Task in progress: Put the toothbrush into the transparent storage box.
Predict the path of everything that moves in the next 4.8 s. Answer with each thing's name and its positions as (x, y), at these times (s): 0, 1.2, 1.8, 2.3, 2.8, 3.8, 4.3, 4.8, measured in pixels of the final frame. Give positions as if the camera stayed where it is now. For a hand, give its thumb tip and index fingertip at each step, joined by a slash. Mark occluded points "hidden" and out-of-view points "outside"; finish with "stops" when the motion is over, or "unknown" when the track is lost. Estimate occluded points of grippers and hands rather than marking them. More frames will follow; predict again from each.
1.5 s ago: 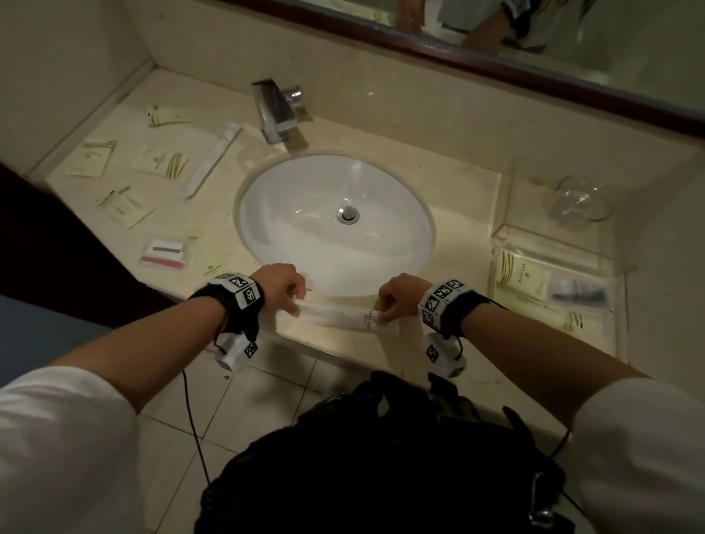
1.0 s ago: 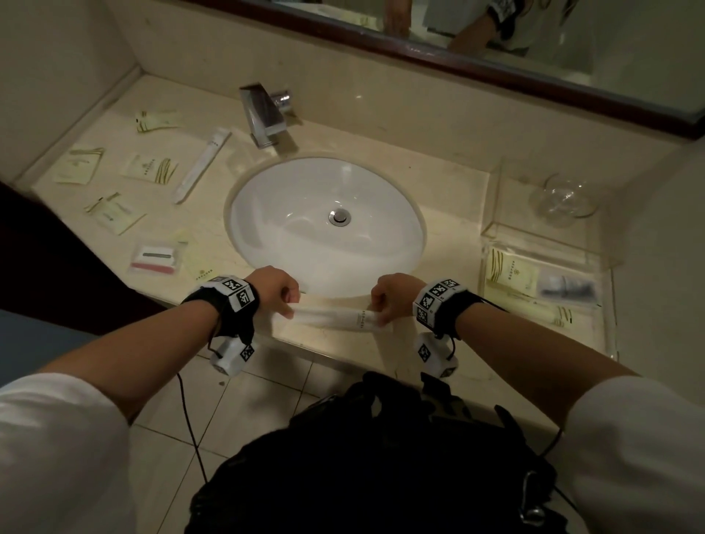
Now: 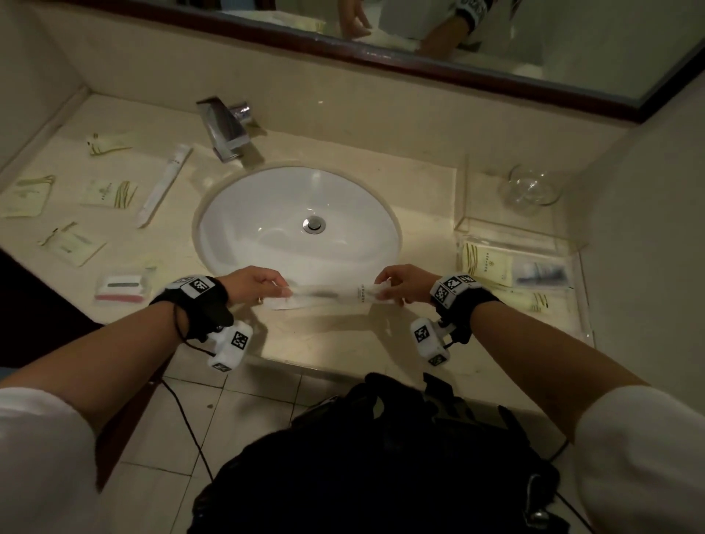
toothbrush in white wrapper: (326, 295) (508, 294) (511, 305) (509, 311) (504, 309) stops
left hand: (289, 294)/(285, 298) (475, 281)/(471, 275) (481, 294)/(479, 286) (473, 293)/(476, 289) (472, 285)/(480, 290) stops
right hand: (376, 297)/(377, 289) (567, 295)/(566, 302) (577, 311)/(568, 308) (574, 314)/(565, 311) (558, 313)/(552, 308) (553, 316)/(535, 306) (551, 312)/(534, 303) (545, 316)/(530, 303)

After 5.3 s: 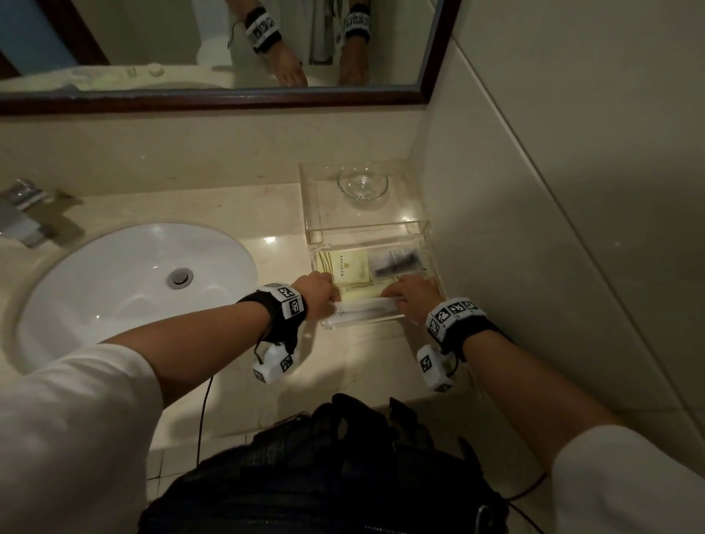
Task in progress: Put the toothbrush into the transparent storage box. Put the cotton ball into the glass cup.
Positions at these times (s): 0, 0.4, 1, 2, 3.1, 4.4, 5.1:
white cotton ball: hidden hidden hidden hidden hidden (51, 435) (31, 372)
left hand: (334, 304)/(339, 299) (332, 302)/(338, 298) (332, 303)/(346, 294) (336, 317)/(352, 306) (298, 283)/(304, 281) (5, 437)/(12, 413) (21, 370)/(33, 370)
right hand: (399, 296)/(381, 292) (372, 286)/(363, 279) (404, 297)/(395, 293) (406, 301)/(397, 299) (360, 278)/(356, 274) (32, 449)/(49, 416) (24, 373)/(31, 369)

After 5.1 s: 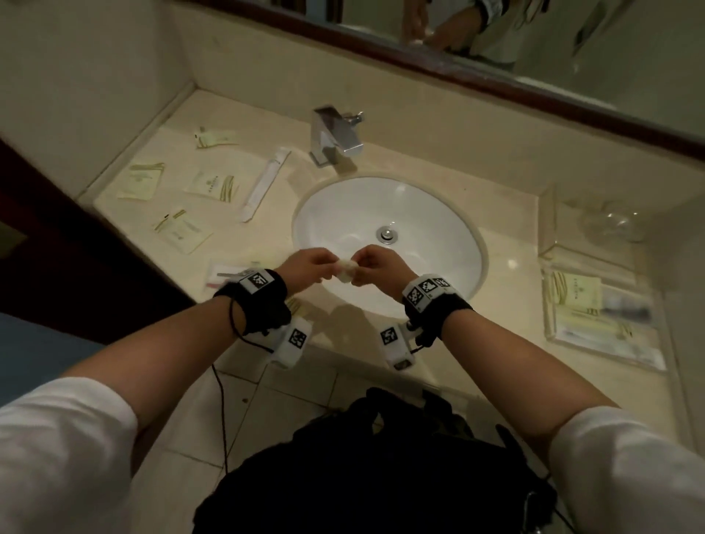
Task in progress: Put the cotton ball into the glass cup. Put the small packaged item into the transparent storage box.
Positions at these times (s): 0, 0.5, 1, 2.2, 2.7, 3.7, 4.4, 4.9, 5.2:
white cotton ball: (346, 270) (521, 210) (654, 208) (620, 224) stops
left hand: (343, 266)/(340, 268) (521, 208)/(518, 211) (653, 203)/(651, 202) (628, 221)/(616, 216) (627, 221)/(613, 213) (632, 213)/(627, 207) (486, 213)/(487, 210) (307, 247)/(305, 245) (243, 261)/(250, 257)
right hand: (347, 268)/(353, 268) (531, 209)/(534, 206) (662, 207)/(667, 205) (633, 222)/(633, 220) (634, 221)/(634, 220) (657, 210)/(661, 213) (510, 211)/(513, 219) (347, 260)/(360, 262) (301, 286)/(326, 290)

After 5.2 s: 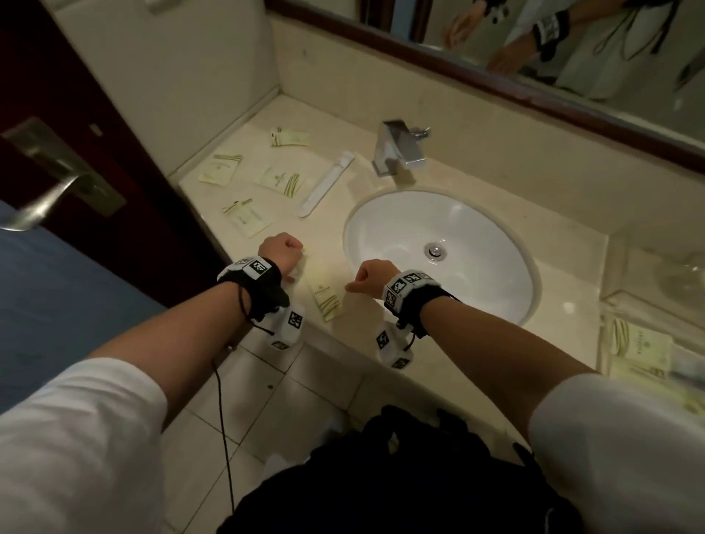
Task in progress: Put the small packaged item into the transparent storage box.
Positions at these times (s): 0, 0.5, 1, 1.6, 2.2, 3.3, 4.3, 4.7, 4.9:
long pale yellow packet: (321, 288) (321, 288) (315, 276) (333, 262) (373, 254) (639, 360) (649, 379) stops
left hand: (296, 252)/(303, 249) (300, 250)/(293, 243) (307, 252)/(295, 239) (317, 226)/(318, 225) (341, 219)/(345, 218) (620, 340)/(620, 334) (636, 354)/(622, 353) (632, 352)/(625, 350) (630, 353)/(622, 349)
right hand: (345, 285)/(367, 293) (318, 308)/(351, 298) (322, 310)/(348, 298) (337, 300)/(360, 291) (396, 278)/(397, 281) (693, 382)/(687, 383) outside/(702, 403) outside outside

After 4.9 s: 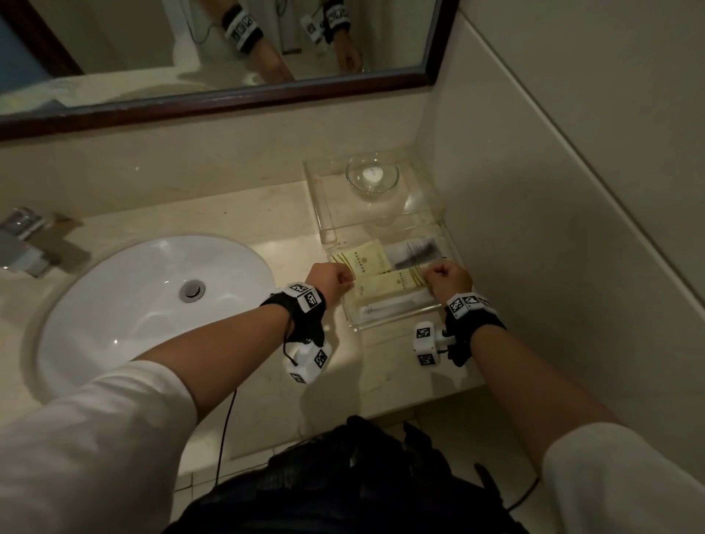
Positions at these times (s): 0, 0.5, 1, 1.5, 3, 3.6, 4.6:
left hand: (350, 281)/(348, 279) (349, 286)/(348, 280) (350, 287)/(351, 281) (364, 296)/(367, 287) (362, 284)/(378, 262) (364, 286)/(377, 268) (334, 297)/(346, 294)
right hand: (424, 271)/(425, 274) (422, 274)/(425, 277) (426, 273)/(423, 275) (425, 277)/(426, 270) (417, 290)/(411, 287) (415, 295)/(407, 293) (387, 282)/(381, 280)

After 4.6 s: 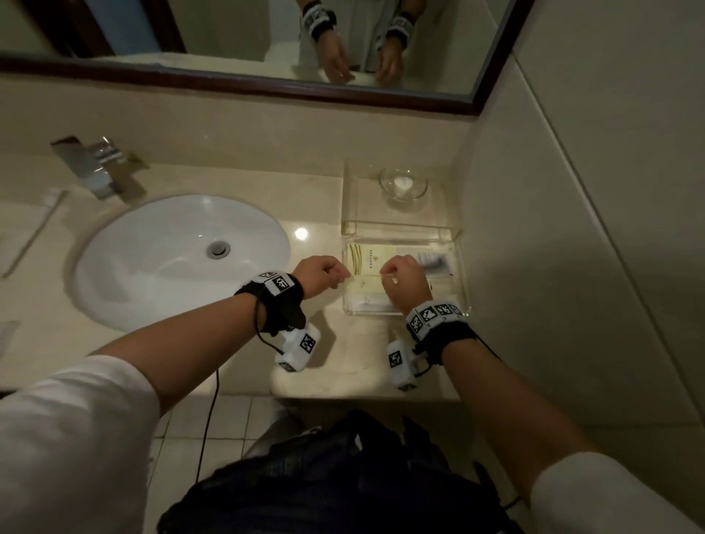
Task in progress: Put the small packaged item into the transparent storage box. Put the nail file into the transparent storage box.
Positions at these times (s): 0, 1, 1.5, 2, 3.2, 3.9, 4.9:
nail file in clear packet: (5, 336) (5, 336) (13, 339) (21, 342) (100, 289) (330, 280) (422, 258)
left hand: (337, 277)/(347, 278) (124, 274)/(136, 271) outside outside (46, 294)/(21, 302) (317, 273)/(303, 276) (410, 252)/(412, 249)
right hand: (388, 277)/(384, 274) (187, 271)/(184, 274) (80, 305)/(79, 303) outside/(25, 306) (79, 285)/(75, 285) (341, 275)/(338, 283) (447, 253)/(442, 253)

